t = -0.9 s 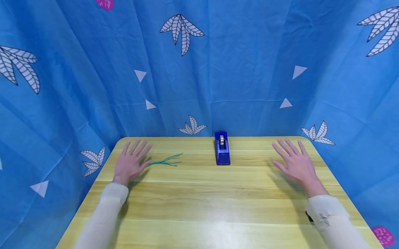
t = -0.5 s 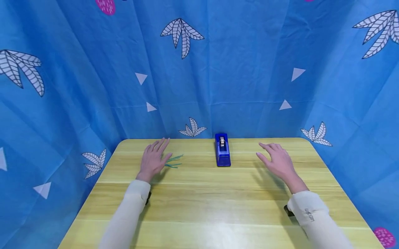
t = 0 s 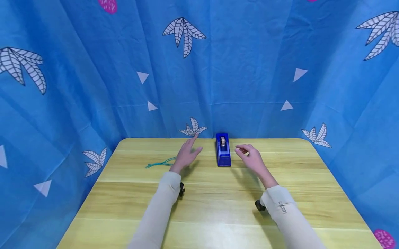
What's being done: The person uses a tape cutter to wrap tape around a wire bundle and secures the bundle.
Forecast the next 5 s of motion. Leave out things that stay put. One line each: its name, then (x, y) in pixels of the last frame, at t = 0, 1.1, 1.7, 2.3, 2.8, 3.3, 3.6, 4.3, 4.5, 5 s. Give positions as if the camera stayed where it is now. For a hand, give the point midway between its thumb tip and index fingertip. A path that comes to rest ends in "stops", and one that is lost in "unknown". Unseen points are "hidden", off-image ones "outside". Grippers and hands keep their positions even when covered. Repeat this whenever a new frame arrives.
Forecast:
left hand: (201, 140) (219, 142) stops
right hand: (237, 148) (226, 152) (224, 152) (224, 151) (224, 151) (224, 149) (225, 151) (224, 154) (225, 156) (224, 160)

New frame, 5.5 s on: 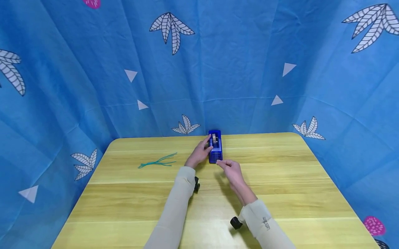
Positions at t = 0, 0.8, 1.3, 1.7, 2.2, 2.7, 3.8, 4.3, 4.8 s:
clear tape strip: (216, 152) (216, 156) (216, 158) (217, 161) (216, 164) (217, 167) stops
right hand: (218, 162) (218, 170) (218, 176) (218, 181) (217, 185) (219, 192) (219, 196) stops

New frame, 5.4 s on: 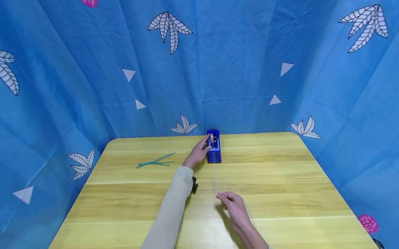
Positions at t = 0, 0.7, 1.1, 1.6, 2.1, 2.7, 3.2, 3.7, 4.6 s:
left hand: (211, 139) (185, 142) (163, 151) (148, 159) (148, 163) stops

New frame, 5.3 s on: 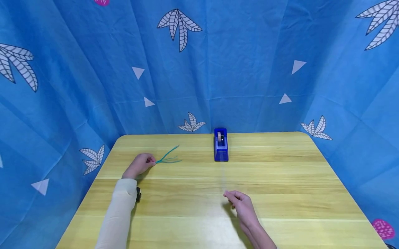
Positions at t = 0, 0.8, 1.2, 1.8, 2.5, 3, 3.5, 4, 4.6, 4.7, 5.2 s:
green wire bundle: (162, 159) (163, 160) (163, 158) (163, 160) (169, 162) (185, 167) (206, 174) (221, 181) (228, 184) (229, 185) (230, 188)
left hand: (158, 163) (158, 163) (157, 161) (156, 162) (162, 163) (178, 167) (197, 173) (210, 179) (216, 183) (216, 184) (217, 187)

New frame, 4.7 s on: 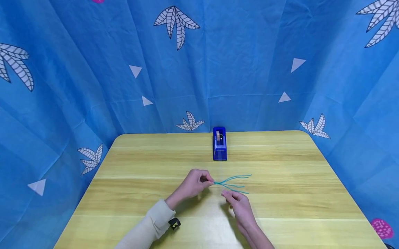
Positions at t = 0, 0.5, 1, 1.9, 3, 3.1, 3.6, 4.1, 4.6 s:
green wire bundle: (227, 184) (229, 187) (230, 189) stops
left hand: (215, 183) (216, 186) (216, 188) (216, 190) stops

